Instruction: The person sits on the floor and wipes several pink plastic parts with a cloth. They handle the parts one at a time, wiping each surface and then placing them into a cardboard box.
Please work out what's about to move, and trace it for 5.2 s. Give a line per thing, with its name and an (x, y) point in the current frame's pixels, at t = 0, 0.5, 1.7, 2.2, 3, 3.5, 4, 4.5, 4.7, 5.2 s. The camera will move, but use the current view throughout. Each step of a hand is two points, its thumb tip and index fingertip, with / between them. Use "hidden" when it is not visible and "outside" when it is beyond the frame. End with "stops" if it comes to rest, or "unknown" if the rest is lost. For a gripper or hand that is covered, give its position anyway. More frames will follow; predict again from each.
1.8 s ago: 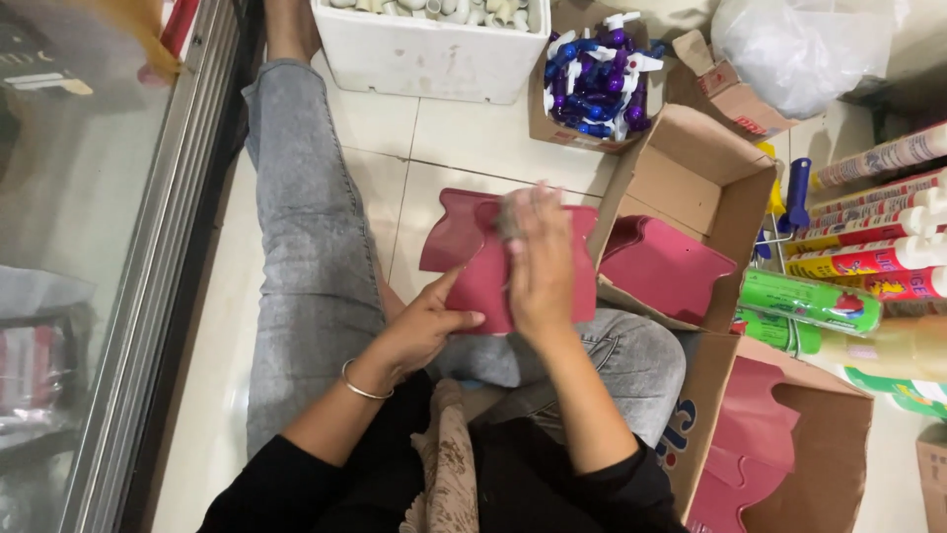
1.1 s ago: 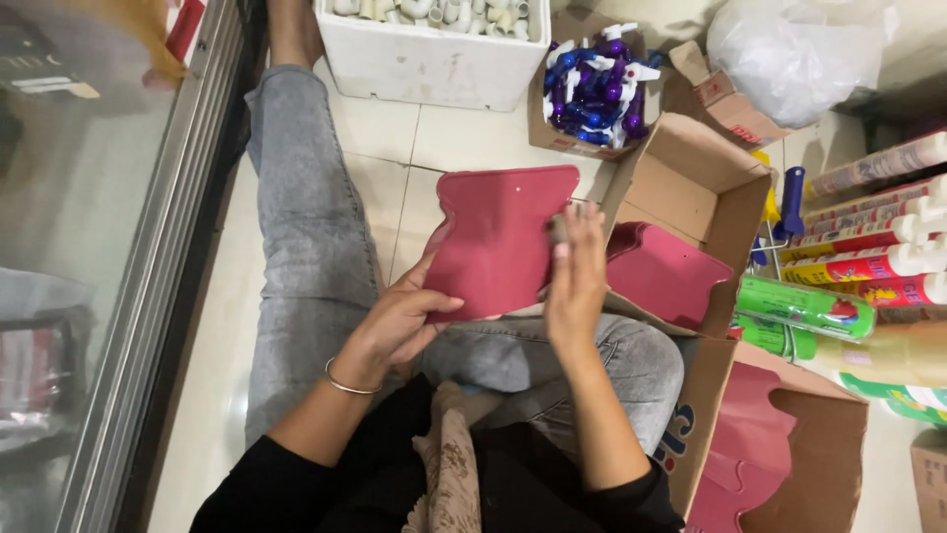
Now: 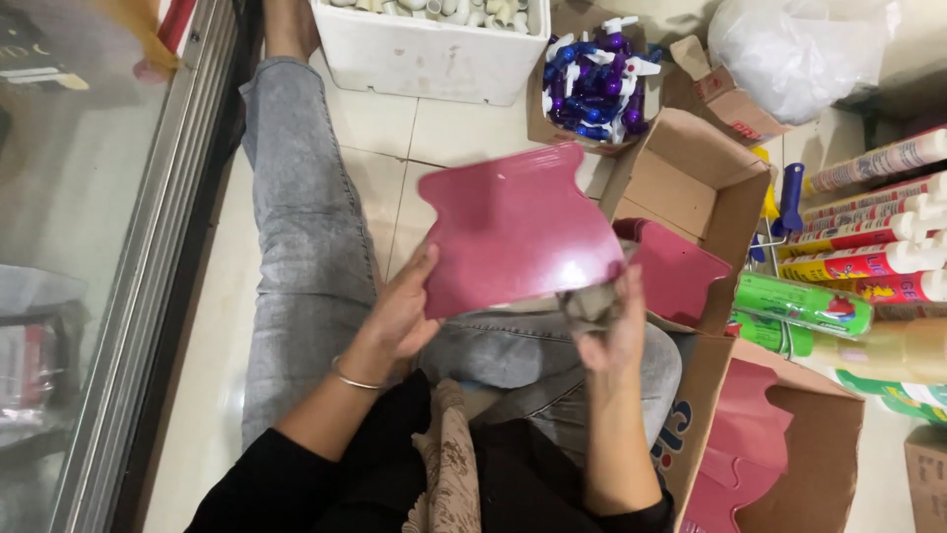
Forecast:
grey-brown wiping cloth: (590, 305) (469, 347) (556, 224) (468, 251) (440, 321) (618, 306) hidden hidden hidden hidden
pink plastic scraper: (516, 231) (506, 257) (506, 289) (542, 285) (513, 235) (508, 242) (646, 302) (670, 283) (658, 278) (653, 276)
left hand: (441, 232)/(457, 217) (453, 249)/(472, 247) (458, 283)/(497, 282) (450, 271)/(504, 281) (441, 245)/(482, 275) (429, 243)/(470, 243) (497, 279)/(492, 276) (441, 253)/(438, 251) (443, 256)/(435, 248) (446, 257)/(431, 245)
right hand: (639, 264)/(604, 250) (455, 350)/(449, 319) (566, 237)/(561, 201) (454, 284)/(446, 249) (462, 335)/(433, 308) (634, 290)/(631, 269) (696, 307)/(699, 285) (706, 263)/(723, 267) (678, 250)/(693, 247) (677, 262)/(694, 241)

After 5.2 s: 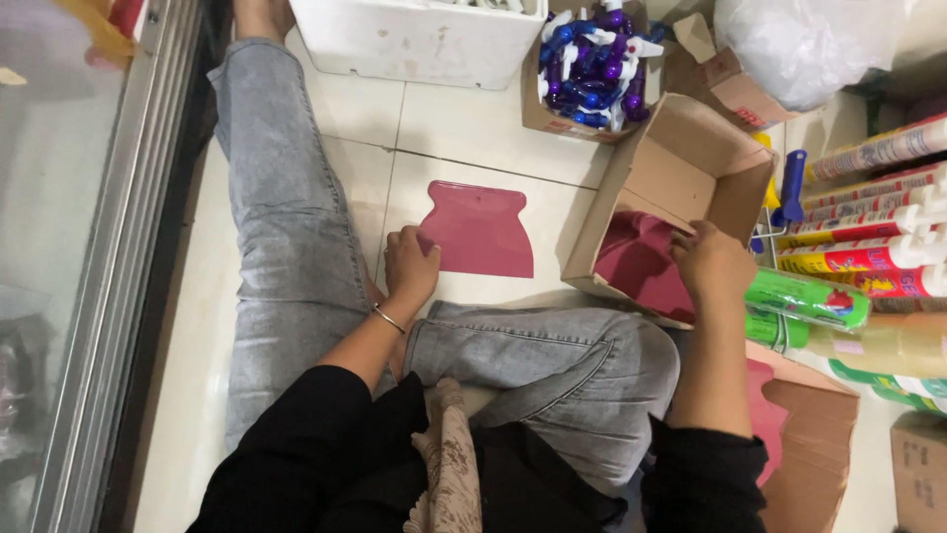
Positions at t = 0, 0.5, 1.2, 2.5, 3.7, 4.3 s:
grey-brown wiping cloth: hidden (535, 269) (535, 265) (509, 218) (552, 225) (466, 299)
pink plastic scraper: (475, 231) (489, 222) (493, 221) (502, 314) (520, 309) (496, 273)
left hand: (436, 250)/(420, 237) (455, 271)/(419, 231) (449, 256)/(420, 231) (459, 327)/(475, 268) (454, 254)/(490, 254) (418, 227)/(456, 231)
right hand: (675, 251)/(692, 229) (523, 252)/(529, 250) (530, 250)/(532, 251) (509, 239)/(509, 199) (550, 243)/(561, 206) (481, 315)/(457, 279)

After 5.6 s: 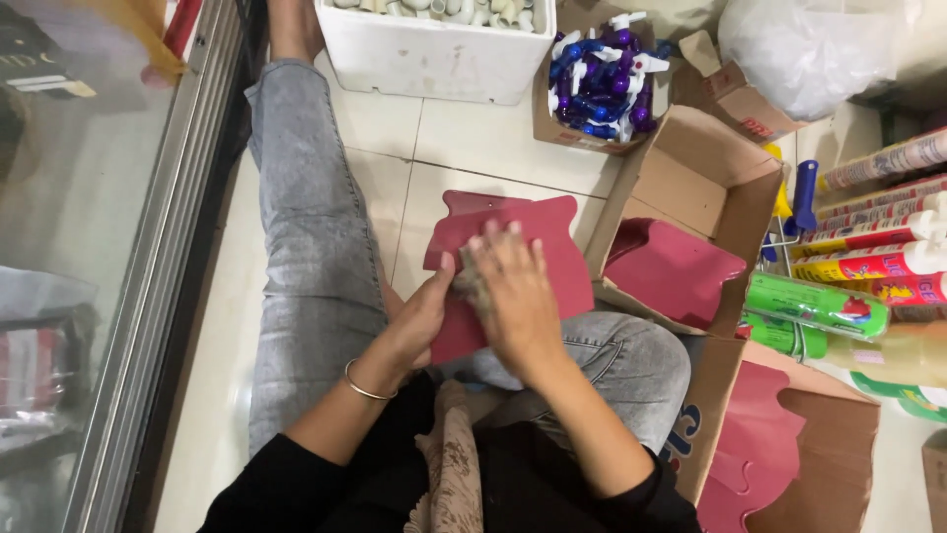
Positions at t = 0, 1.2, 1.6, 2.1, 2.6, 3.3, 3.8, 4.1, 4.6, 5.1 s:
grey-brown wiping cloth: (472, 277) (439, 313) (551, 263) (455, 338) (594, 337) hidden hidden hidden hidden (537, 283)
pink plastic scraper: (513, 274) (523, 280) (489, 264) (499, 242) (535, 272) (748, 313) (688, 280) (679, 276) (656, 270) (678, 277)
pink plastic scraper: (471, 207) (471, 207) (471, 207) (471, 207) (471, 207) (471, 207) (471, 207) (471, 207) (471, 207) (525, 193)
left hand: (451, 242)/(495, 256) (428, 242)/(496, 263) (434, 240)/(470, 260) (421, 218)/(464, 238) (456, 242)/(490, 262) (475, 294)/(494, 305) (469, 301)/(482, 306) (468, 304)/(481, 307) (469, 297)/(482, 302) (489, 271)/(446, 229)
right hand: (470, 291)/(471, 238) (437, 320)/(425, 280) (555, 274)/(557, 236) (467, 348)/(449, 311) (633, 287)/(622, 278) (752, 310)/(752, 304) (736, 255)/(746, 265) (723, 253)/(727, 253) (679, 262)/(684, 234) (525, 254)/(540, 256)

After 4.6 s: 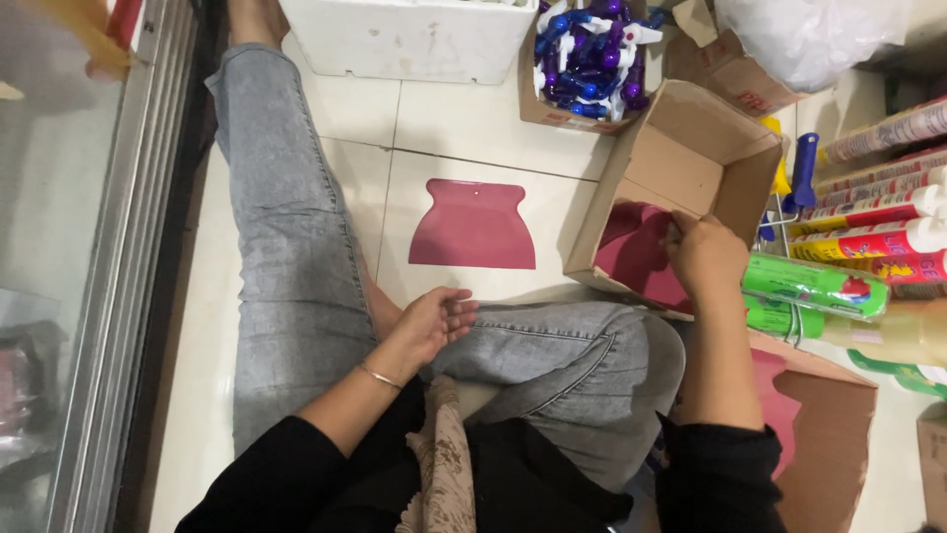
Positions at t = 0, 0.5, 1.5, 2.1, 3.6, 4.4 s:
grey-brown wiping cloth: hidden (526, 273) (454, 252) (440, 262) (456, 287) (542, 249)
pink plastic scraper: (648, 256) (670, 267) stops
pink plastic scraper: (472, 225) (479, 227) (503, 246) (507, 269) (510, 281) (490, 261)
left hand: (456, 290)/(469, 295) (475, 263)/(429, 221) (467, 285)/(469, 211) (461, 308)/(478, 261) (463, 319)/(480, 246) (460, 307)/(463, 244)
right hand: (671, 247)/(676, 218) (512, 244)/(529, 244) (458, 250)/(453, 206) (438, 270)/(435, 224) (461, 295)/(444, 255) (539, 252)/(554, 206)

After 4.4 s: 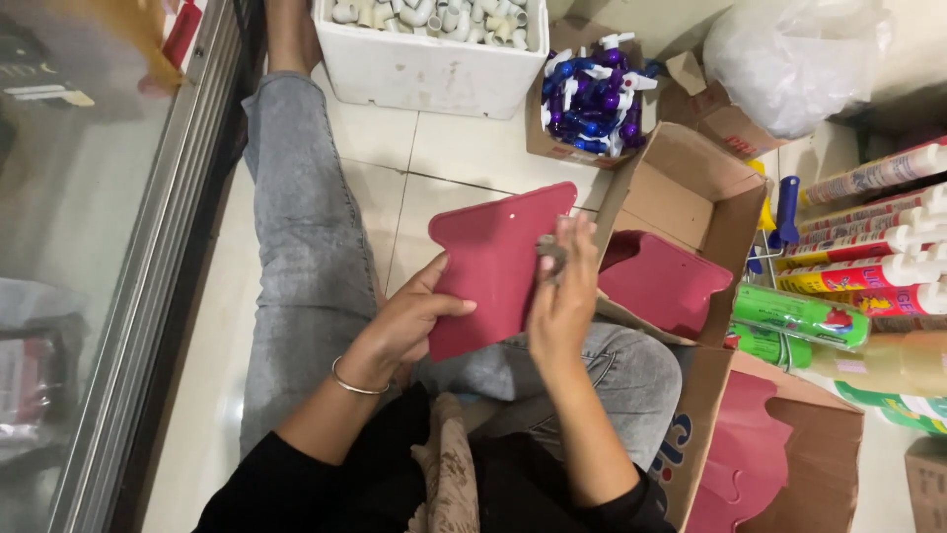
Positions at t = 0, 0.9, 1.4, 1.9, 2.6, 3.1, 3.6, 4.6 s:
grey-brown wiping cloth: (550, 258) (605, 290) (478, 330) (514, 244) (465, 268) (559, 232) (492, 278) (609, 305)
pink plastic scraper: (500, 269) (497, 245) (507, 253) (505, 272) (521, 294) (503, 294) (504, 256) (486, 244)
left hand: (471, 311)/(475, 254) (420, 231)/(438, 222) (458, 240)/(488, 245) (446, 256)/(488, 265) (439, 264)/(485, 293) (430, 284)/(478, 314) (441, 236)/(478, 246) (402, 229)/(439, 237)
right hand: (548, 260)/(563, 219) (641, 263)/(608, 244) (461, 325)/(460, 307) (509, 261)/(524, 207) (460, 280)/(456, 243) (557, 241)/(565, 204) (497, 290)/(495, 253) (623, 275)/(624, 272)

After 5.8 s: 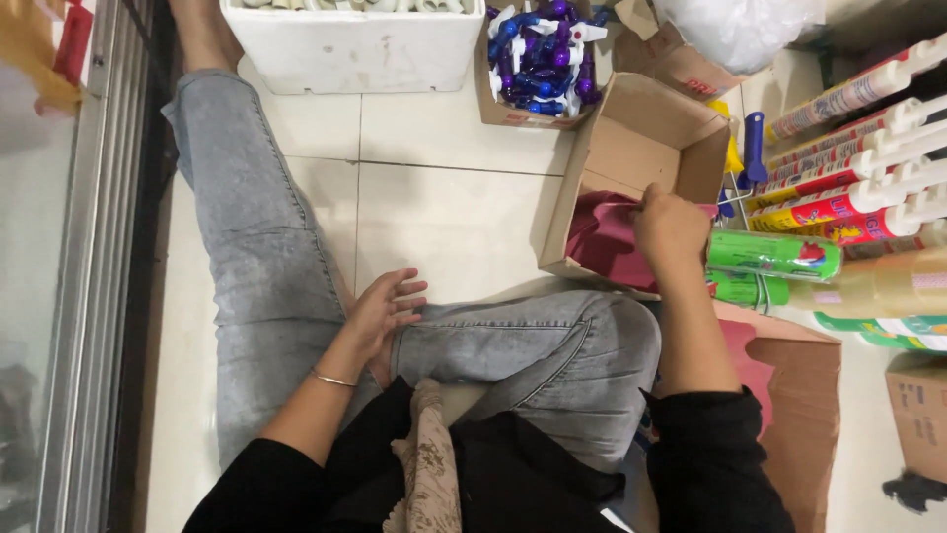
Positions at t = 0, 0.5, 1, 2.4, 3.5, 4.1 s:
grey-brown wiping cloth: hidden (636, 221) (496, 319) (360, 251) (368, 251) (373, 256)
bunch of pink plastic scrapers: (746, 370) (746, 370) (746, 370) hidden (445, 227) (445, 227)
left hand: (402, 272)/(416, 273) (424, 284)/(424, 277) (513, 327)/(493, 290) (373, 253)/(340, 230) (369, 259)/(355, 230) (378, 262)/(365, 237)
right hand: (641, 214)/(651, 209) (623, 221)/(649, 206) (639, 285)/(678, 273) unknown

